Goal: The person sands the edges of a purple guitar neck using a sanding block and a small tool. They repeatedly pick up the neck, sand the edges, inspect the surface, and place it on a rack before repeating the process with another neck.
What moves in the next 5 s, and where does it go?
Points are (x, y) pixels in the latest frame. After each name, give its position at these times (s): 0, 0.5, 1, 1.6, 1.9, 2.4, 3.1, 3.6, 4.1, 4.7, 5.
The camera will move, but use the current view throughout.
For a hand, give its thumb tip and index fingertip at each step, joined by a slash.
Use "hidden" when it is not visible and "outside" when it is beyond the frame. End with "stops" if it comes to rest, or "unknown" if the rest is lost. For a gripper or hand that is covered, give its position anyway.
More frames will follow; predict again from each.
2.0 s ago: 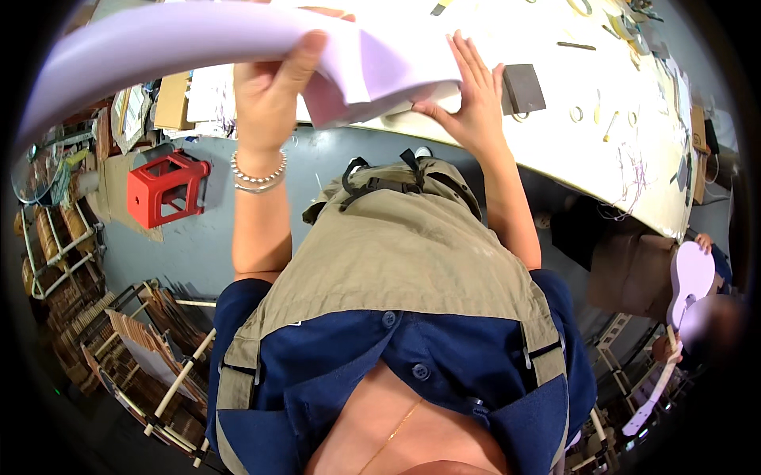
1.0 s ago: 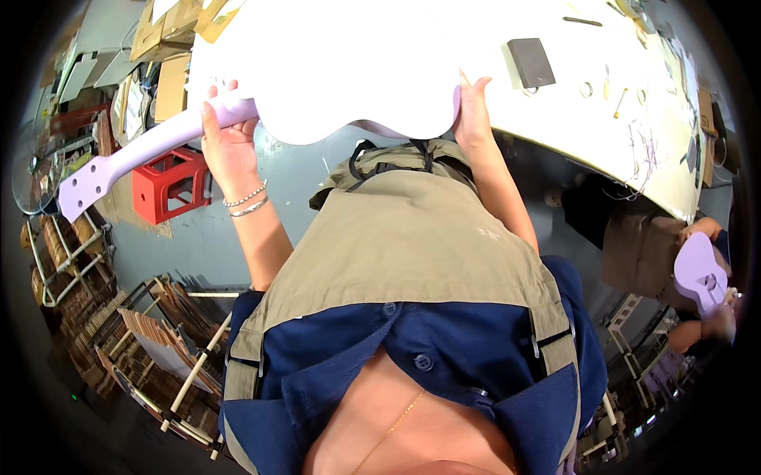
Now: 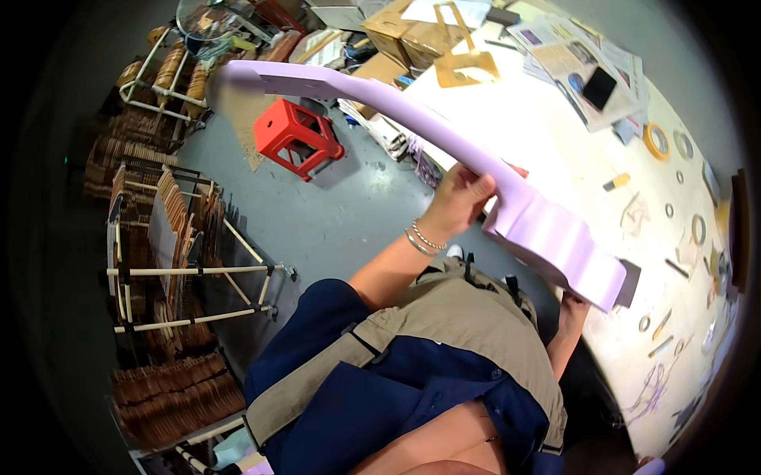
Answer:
purple ukulele: (529, 223) (545, 212) (542, 208) (511, 194) (517, 195) (435, 157) (495, 173) (545, 198) (553, 130) (570, 166) (585, 162)
strip of purple masking tape: hidden hidden hidden hidden hidden hidden hidden (586, 64) (573, 56) (545, 144) (507, 191)
left hand: (490, 179)/(508, 171) (475, 146)/(481, 112) (455, 138)/(492, 143) (426, 121)/(465, 109) (454, 140)/(483, 122) (439, 108)/(427, 83) (499, 94)/(478, 44) (590, 38)/outside (579, 25)/outside (504, 151)/(489, 164) (400, 212)/(395, 211)
right hand: (564, 295)/(586, 270) (612, 286)/(599, 261) (607, 279)/(596, 254) (574, 275)/(551, 263) (556, 273)/(534, 268) (577, 248)/(543, 237) (518, 186)/(547, 126) (536, 141)/(554, 97) (527, 137)/(554, 93) (616, 82)/(585, 69) (597, 63)/(618, 65)

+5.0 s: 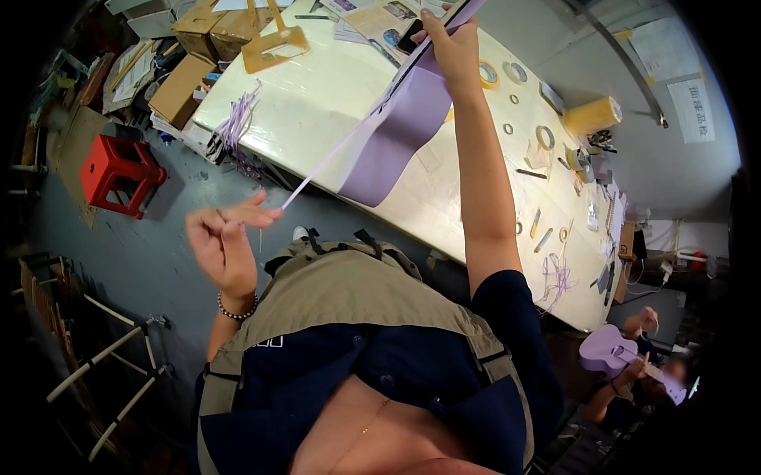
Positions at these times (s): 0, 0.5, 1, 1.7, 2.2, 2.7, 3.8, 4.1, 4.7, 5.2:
purple ukulele: (410, 107) (437, 125) (437, 126) (396, 186) (391, 185) (394, 187) (394, 179) stops
strip of purple masking tape: (333, 157) (167, 99) (90, 204) (246, 109) (248, 96) stops
yellow-handled scraper blade: (449, 115) (449, 115) (449, 115) (449, 115) (449, 115) (447, 122) (410, 140) (405, 143) stops
left hand: (229, 217)/(223, 218) (90, 133)/(104, 121) (29, 237)/(27, 231) (256, 111)/(253, 100) (367, 132)/(364, 135) (377, 136)/(378, 143) (371, 133)/(385, 141) stops
right hand: (421, 11)/(443, 12) (485, 76)/(455, 58) (453, 96)/(522, 75) (376, 151)/(378, 126) (373, 142)/(371, 134) (454, 122)/(461, 118) (416, 149)/(408, 145) (411, 151)/(405, 144) (412, 142)/(412, 137) (413, 146)/(414, 141)

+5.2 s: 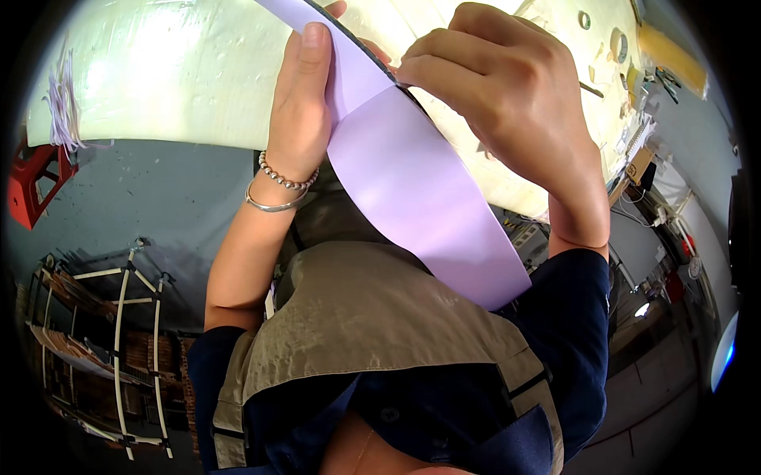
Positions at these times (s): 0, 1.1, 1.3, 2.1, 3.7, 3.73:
purple ukulele: (375, 128) (388, 136) (392, 134) (389, 113) (380, 123) (380, 122)
yellow-handled scraper blade: (403, 84) outside outside outside (495, 78) (495, 58)
left hand: (305, 23)/(349, 12) (401, 78)/(351, 11) (396, 83)/(347, 13) (319, 40)/(355, 17) (302, 26)/(342, 8) (304, 26)/(342, 9)
right hand: (432, 82)/(438, 72) outside outside outside (436, 76)/(430, 74) (440, 53)/(432, 52)

